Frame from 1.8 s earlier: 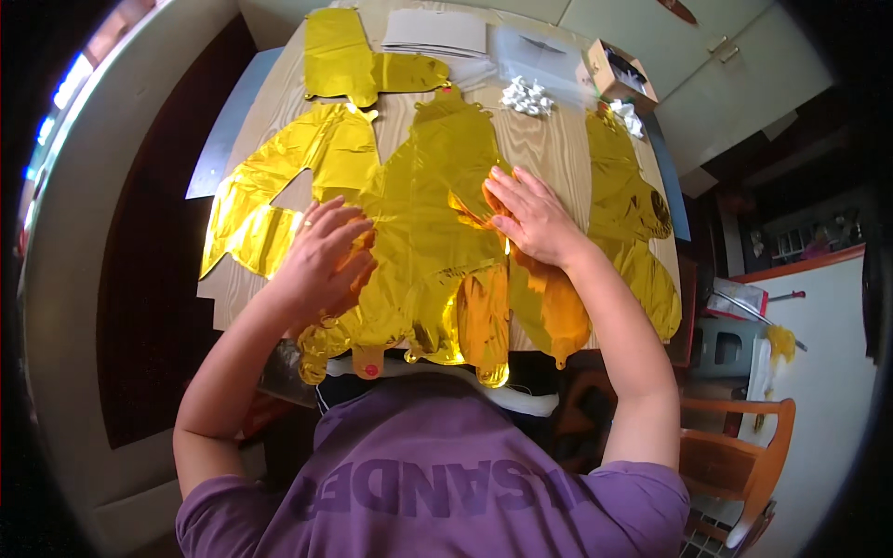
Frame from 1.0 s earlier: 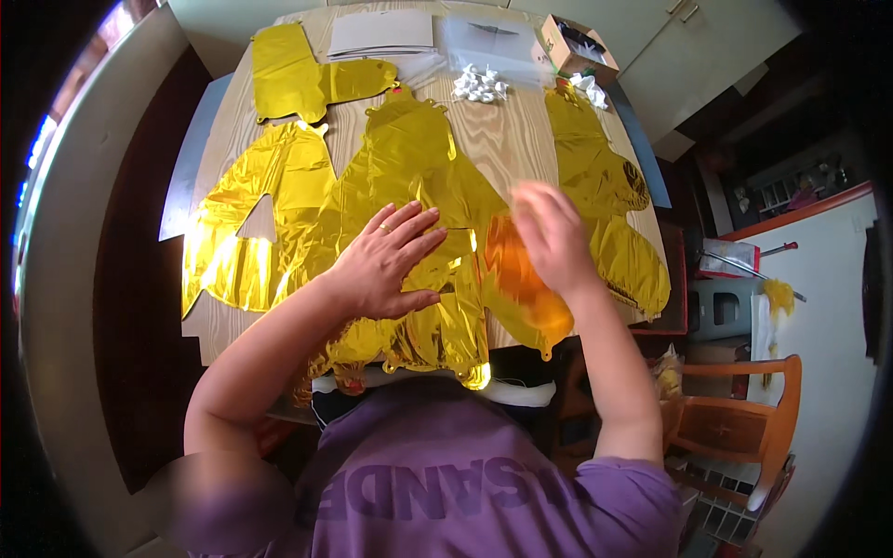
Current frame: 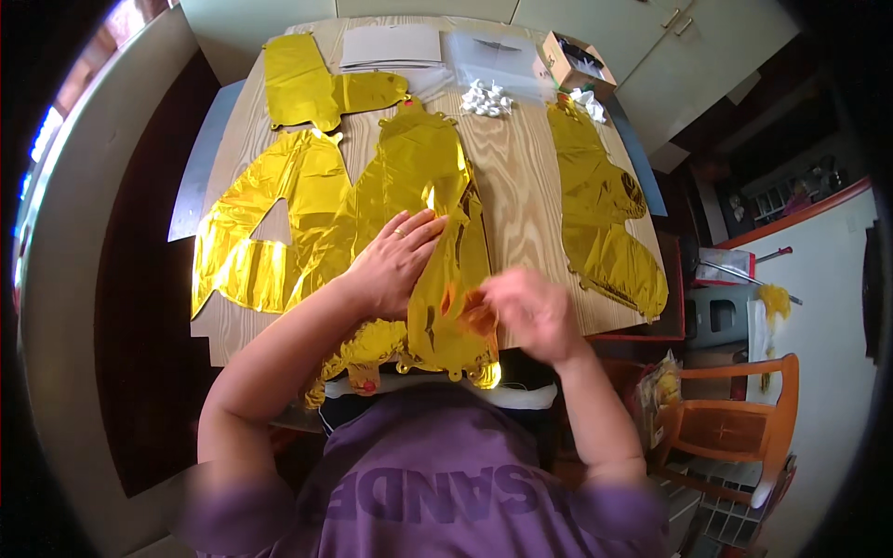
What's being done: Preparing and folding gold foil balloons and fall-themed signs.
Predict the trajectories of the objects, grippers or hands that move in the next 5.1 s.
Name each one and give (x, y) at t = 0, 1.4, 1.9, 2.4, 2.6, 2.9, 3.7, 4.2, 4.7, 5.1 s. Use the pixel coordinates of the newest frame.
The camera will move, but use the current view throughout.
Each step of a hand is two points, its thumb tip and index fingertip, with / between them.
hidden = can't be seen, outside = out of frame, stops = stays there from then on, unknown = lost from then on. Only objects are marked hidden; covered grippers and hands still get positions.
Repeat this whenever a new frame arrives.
folded gold foil letter balloons: (426, 240) (414, 249) (413, 250) (410, 249) (407, 246) (429, 242) (426, 237) (466, 239) (459, 240) (456, 241)
left hand: (433, 298)/(438, 236) (446, 242)/(455, 211) (445, 207)/(458, 179) (335, 315)/(296, 263) (340, 294)/(314, 233) (435, 270)/(433, 211) (382, 281)/(385, 238) (431, 282)/(435, 244) (418, 282)/(420, 245) (410, 282)/(417, 240)
right hand: (494, 306)/(491, 296) (456, 281)/(464, 228) (453, 313)/(460, 250) (453, 309)/(456, 246) (450, 303)/(456, 244) (486, 266)/(462, 245) (485, 273)/(466, 239) (518, 286)/(505, 253) (446, 341)/(445, 304) (414, 370)/(411, 323)

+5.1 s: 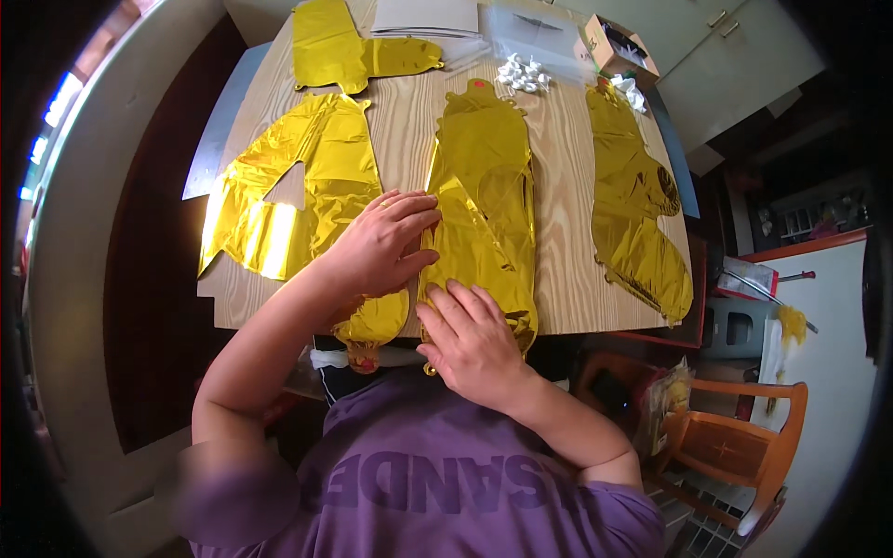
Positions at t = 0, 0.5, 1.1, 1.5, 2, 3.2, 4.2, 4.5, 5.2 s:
left hand: (428, 256)/(439, 212) (420, 263)/(432, 211) (413, 275)/(426, 212) (431, 272)/(443, 210) (436, 271)/(448, 213) (429, 249)/(439, 195) (435, 264)/(448, 218) (442, 279)/(454, 218) (442, 283)/(457, 220)
right hand: (423, 348)/(424, 299) (411, 360)/(414, 308) (472, 321)/(469, 282) (518, 254)/(519, 218) (472, 305)/(468, 264) (435, 331)/(443, 288) (535, 270)/(528, 242) stops

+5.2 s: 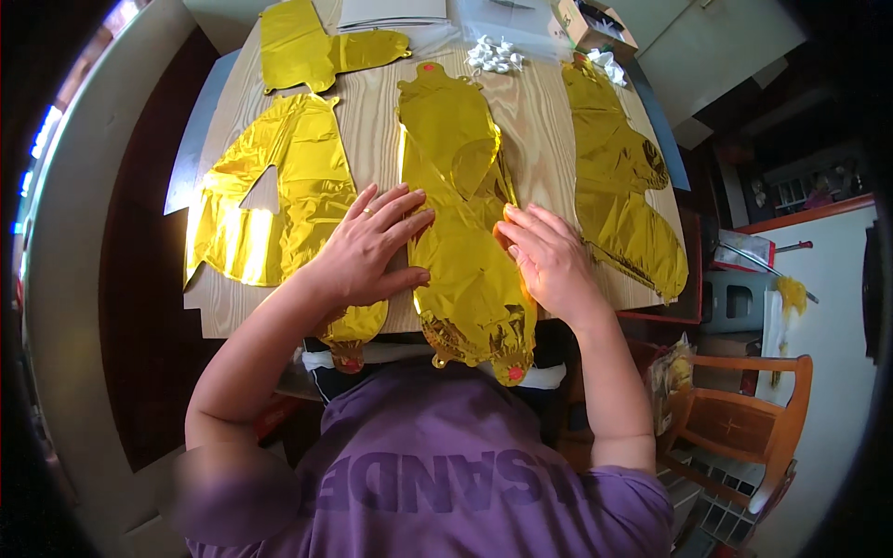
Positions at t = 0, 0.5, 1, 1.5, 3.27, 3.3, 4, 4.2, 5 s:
left hand: (421, 275)/(431, 210) (425, 276)/(433, 212) (423, 272)/(435, 209) (412, 259)/(431, 204) (446, 233)/(431, 175) (447, 238)/(429, 176) (423, 208)/(394, 144) (414, 190)/(390, 135) (408, 209)/(403, 159)

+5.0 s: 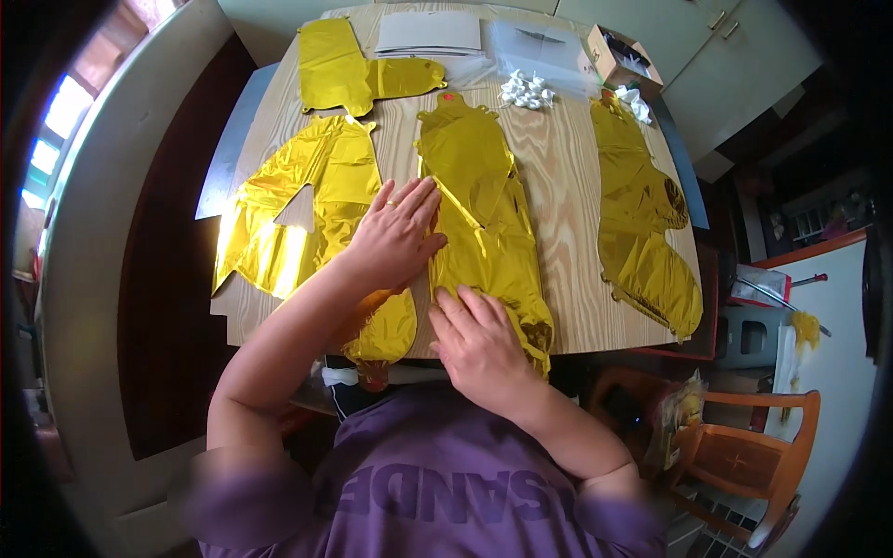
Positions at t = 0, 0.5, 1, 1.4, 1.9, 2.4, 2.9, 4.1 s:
left hand: (439, 238)/(436, 189) (434, 211)/(425, 167) (442, 249)/(437, 198) (448, 259)/(436, 197) (426, 212)/(424, 161) (458, 258)/(436, 199) unknown
right hand: (437, 347)/(436, 309) (436, 349)/(433, 312) (433, 352)/(430, 313) (436, 347)/(433, 304) (433, 358)/(430, 313) (488, 297)/(483, 264) (512, 245)/(516, 204) (515, 270)/(522, 218)

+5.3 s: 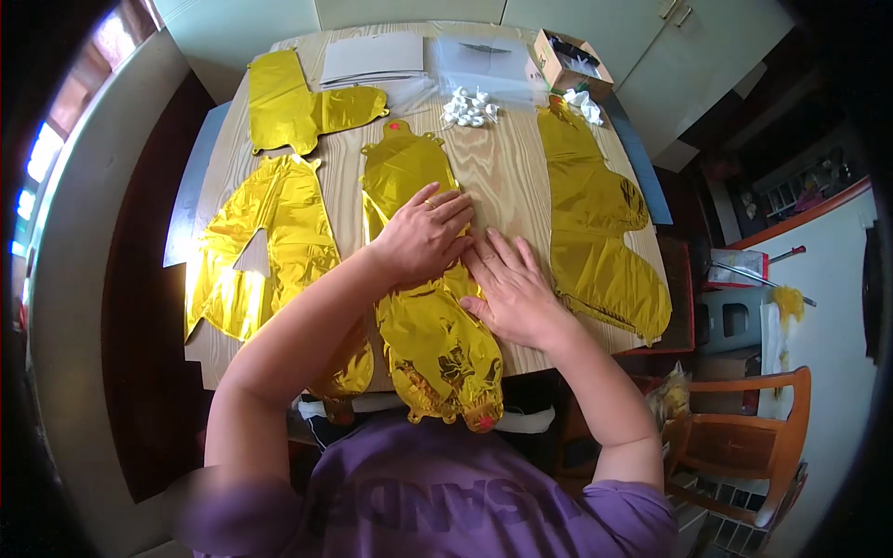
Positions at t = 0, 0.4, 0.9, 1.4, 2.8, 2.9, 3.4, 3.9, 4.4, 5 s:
folded gold foil letter balloons: (424, 268) (423, 270) (422, 270) (428, 267) (424, 267) (429, 265) (435, 264) (435, 257) (439, 242) (430, 231)
left hand: (467, 240)/(470, 212) (465, 237)/(467, 211) (468, 237)/(466, 213) (472, 224)/(460, 189) (389, 276)/(367, 221) (394, 276)/(372, 218) (412, 305)/(399, 239) (421, 334)/(408, 245) (422, 344)/(412, 259) (423, 337)/(414, 253)
right hand: (462, 299)/(469, 246) (463, 301)/(465, 245) (467, 310)/(467, 255) (498, 360)/(482, 308) (466, 273)/(463, 236) (471, 276)/(467, 237) (480, 277)/(475, 239) (440, 94)/(448, 95) (604, 108)/(612, 109) (566, 87)/(586, 90)

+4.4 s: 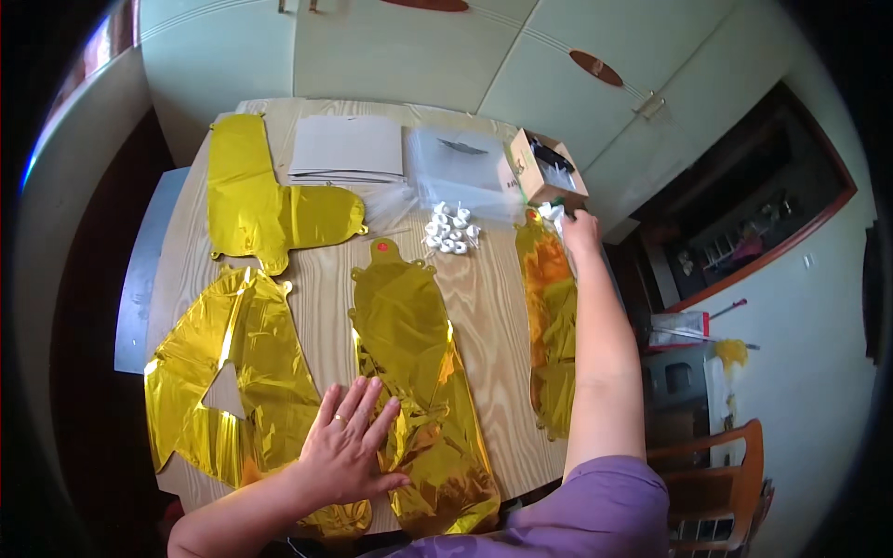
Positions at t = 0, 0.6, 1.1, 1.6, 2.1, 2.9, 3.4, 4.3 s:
folded gold foil letter balloons: (416, 384) (407, 374) (403, 368) (405, 396) (419, 472) (439, 514) stops
FALL printed packaging card: (347, 145) (347, 145) (327, 140) (418, 131) (416, 429) (433, 465) stops
left hand: (408, 482)/(389, 401) (410, 478)/(393, 398) (408, 473)/(388, 399) (407, 479)/(376, 391) (368, 469)/(372, 437) (394, 526)/(409, 516) (389, 521)/(398, 512) (384, 523)/(392, 513)
right hand: (565, 214)/(572, 214) (534, 197)/(553, 199) (342, 174)/(346, 173) (466, 168)/(464, 174) (474, 503)/(474, 487) (490, 549)/(477, 543) (483, 499)/(475, 490) (481, 507)/(477, 495)

